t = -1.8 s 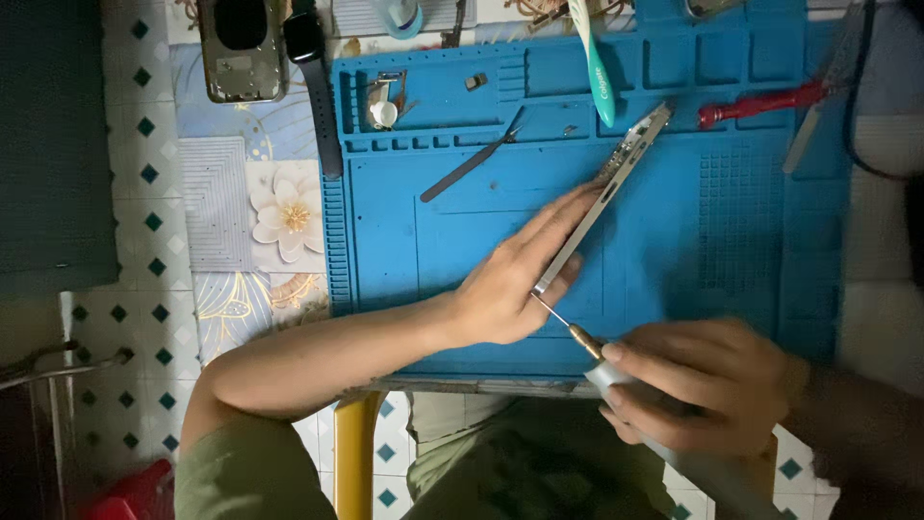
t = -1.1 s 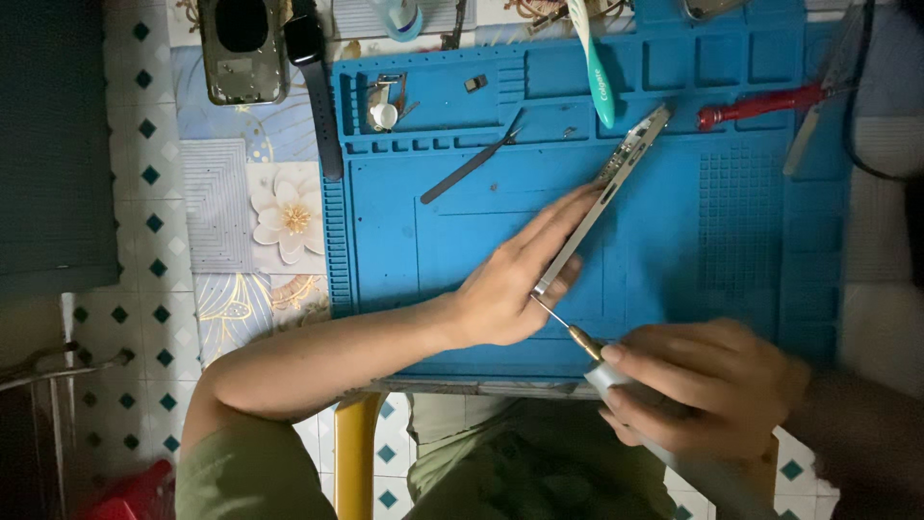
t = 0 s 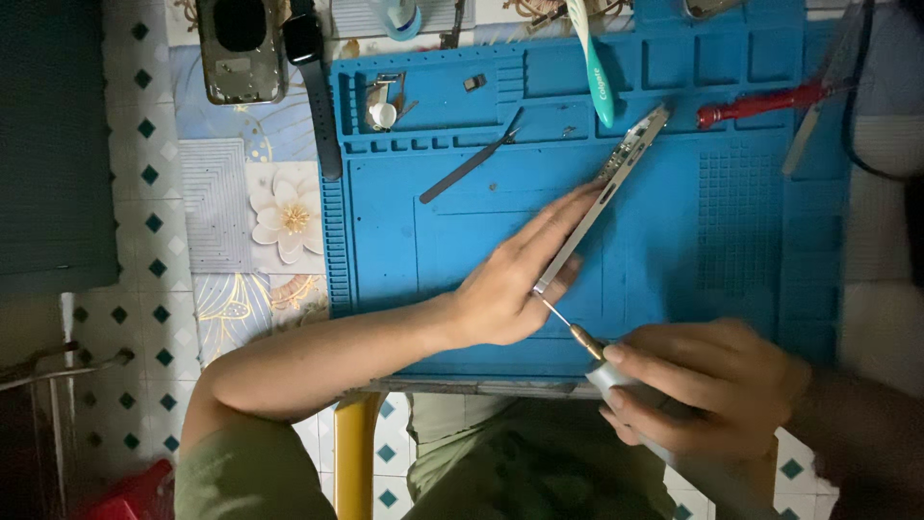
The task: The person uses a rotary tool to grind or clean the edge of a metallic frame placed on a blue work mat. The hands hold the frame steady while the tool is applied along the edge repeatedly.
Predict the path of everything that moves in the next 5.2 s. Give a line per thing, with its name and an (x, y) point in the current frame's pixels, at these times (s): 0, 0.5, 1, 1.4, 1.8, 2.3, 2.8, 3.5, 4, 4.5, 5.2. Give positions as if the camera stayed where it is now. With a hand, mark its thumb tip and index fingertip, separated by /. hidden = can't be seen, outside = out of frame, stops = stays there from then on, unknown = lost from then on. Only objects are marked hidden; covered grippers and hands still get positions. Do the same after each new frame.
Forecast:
silver metal phone frame: (603, 196) (604, 197) (605, 196) (604, 196) (605, 195) (605, 195) (605, 193) (604, 195) (590, 191) (583, 185) (569, 189)
left hand: (578, 262)/(597, 197) (573, 261)/(592, 197) (576, 261)/(593, 197) (575, 260)/(595, 197) (577, 260)/(596, 196) (578, 258)/(597, 195) (577, 260)/(593, 197) (573, 260)/(592, 199) (561, 262)/(572, 202) (534, 262)/(572, 208) (540, 310)/(573, 211)
right hand: (611, 419)/(615, 399) (611, 420)/(610, 398) (606, 426)/(614, 400) (605, 424)/(612, 402) (602, 421)/(611, 401) (605, 404)/(614, 397) (613, 428)/(619, 401) (610, 422)/(620, 402) (629, 421)/(634, 404) (627, 431)/(626, 421) (621, 417)/(634, 420)

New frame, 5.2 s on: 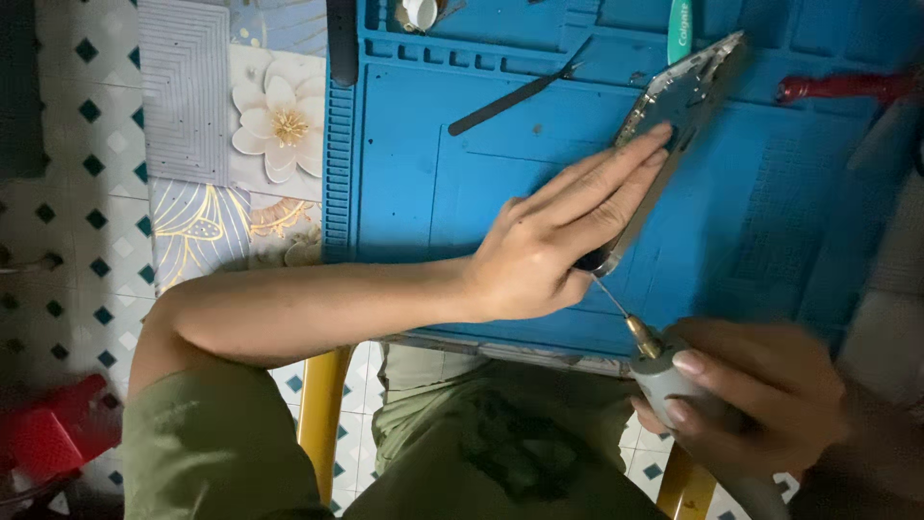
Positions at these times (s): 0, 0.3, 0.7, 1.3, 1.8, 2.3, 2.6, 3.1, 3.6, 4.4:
left hand: (599, 286)/(656, 175) (581, 230)/(654, 173) (600, 231)/(656, 172) (589, 223)/(654, 172) (604, 264)/(654, 174) (602, 235)/(653, 171) (609, 255)/(656, 171) (605, 258)/(653, 172) (605, 276)/(655, 171) (609, 243)/(653, 171)

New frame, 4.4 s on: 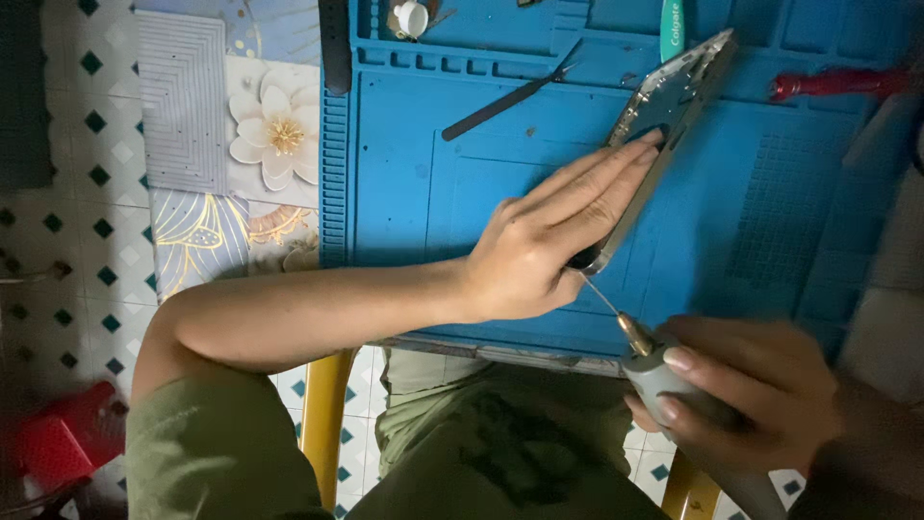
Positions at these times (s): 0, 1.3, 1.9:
left hand: (601, 244)/(644, 171) (563, 239)/(648, 171) (574, 238)/(646, 172)
right hand: (635, 408)/(658, 406) (645, 405)/(680, 408) (640, 403)/(671, 411)

